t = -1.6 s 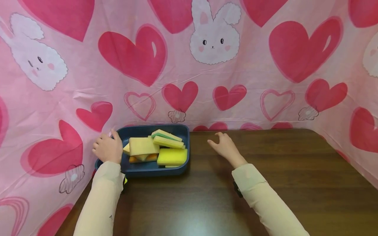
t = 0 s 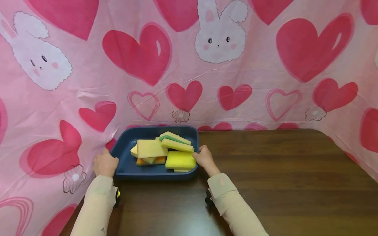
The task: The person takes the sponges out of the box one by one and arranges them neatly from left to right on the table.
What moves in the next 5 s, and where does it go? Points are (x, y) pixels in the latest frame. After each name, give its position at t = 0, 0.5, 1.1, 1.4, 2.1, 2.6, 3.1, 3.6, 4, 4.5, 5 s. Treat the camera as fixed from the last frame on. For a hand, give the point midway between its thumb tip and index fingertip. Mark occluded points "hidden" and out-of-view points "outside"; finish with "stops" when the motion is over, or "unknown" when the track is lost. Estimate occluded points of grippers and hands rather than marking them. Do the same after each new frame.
blue plastic tray: (154, 153) (161, 156) (174, 158) (181, 159) (195, 160) (205, 161) (212, 163) (220, 163) (226, 165) stops
left hand: (107, 159) (115, 160) (127, 164) (133, 164) (145, 164) (154, 165) (160, 165) (167, 166) (172, 168) stops
right hand: (196, 155) (203, 157) (216, 159) (223, 160) (237, 162) (248, 164) (256, 164) (264, 165) (271, 167) (273, 168) (274, 171)

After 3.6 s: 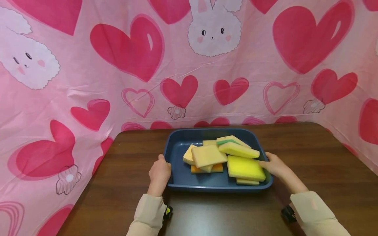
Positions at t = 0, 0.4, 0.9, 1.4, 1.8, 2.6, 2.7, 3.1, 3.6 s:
blue plastic tray: (217, 160) (223, 161) stops
bright yellow sponge: (239, 150) (239, 150) (239, 150) (239, 150) (239, 150) (246, 155) (246, 155) (249, 154) (258, 145)
right hand: (262, 160) (268, 162) (270, 163) (271, 167) (276, 162) (262, 162) (263, 162) (267, 158) (276, 149)

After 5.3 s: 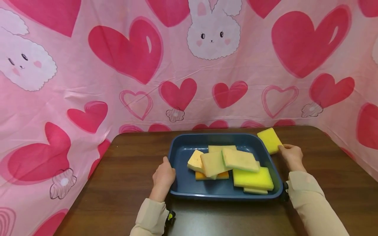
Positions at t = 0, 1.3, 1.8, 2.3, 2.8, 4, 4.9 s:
pale yellow sponge with green backing: (240, 159) (240, 159) (240, 159) (240, 159) (240, 159) (238, 160) (249, 154)
right hand: (285, 148) (284, 153) (287, 149) (277, 138) (256, 151) (251, 159) (267, 148)

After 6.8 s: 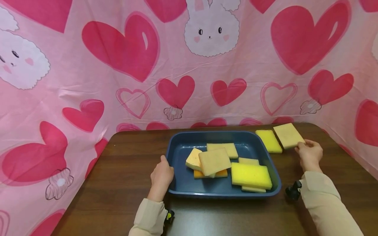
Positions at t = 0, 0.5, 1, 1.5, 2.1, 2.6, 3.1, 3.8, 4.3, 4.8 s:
right hand: (303, 142) (303, 144) (302, 146) (300, 146) (299, 148) (298, 150) (298, 151) (300, 141) (275, 147) (256, 164)

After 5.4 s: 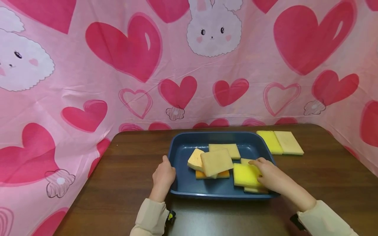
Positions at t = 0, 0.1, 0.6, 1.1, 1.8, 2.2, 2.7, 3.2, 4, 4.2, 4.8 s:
bright yellow sponge: (252, 176) (252, 176) (252, 176) (253, 177) (254, 179) (255, 180) (255, 181) (256, 181) (258, 167) (263, 158) (281, 141)
right hand: (255, 172) (255, 172) (257, 172) (259, 174) (260, 176) (263, 177) (267, 179) (269, 178) (275, 169) (281, 163) (301, 152)

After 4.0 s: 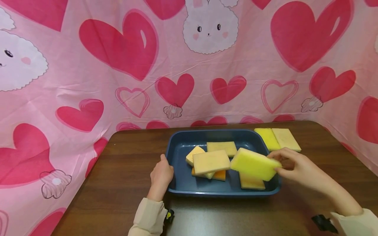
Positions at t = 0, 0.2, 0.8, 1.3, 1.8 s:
bright yellow sponge: (256, 165) (260, 155) (278, 139) (295, 126) (306, 122)
right hand: (273, 166) (278, 161) (299, 149) (313, 138) (326, 133)

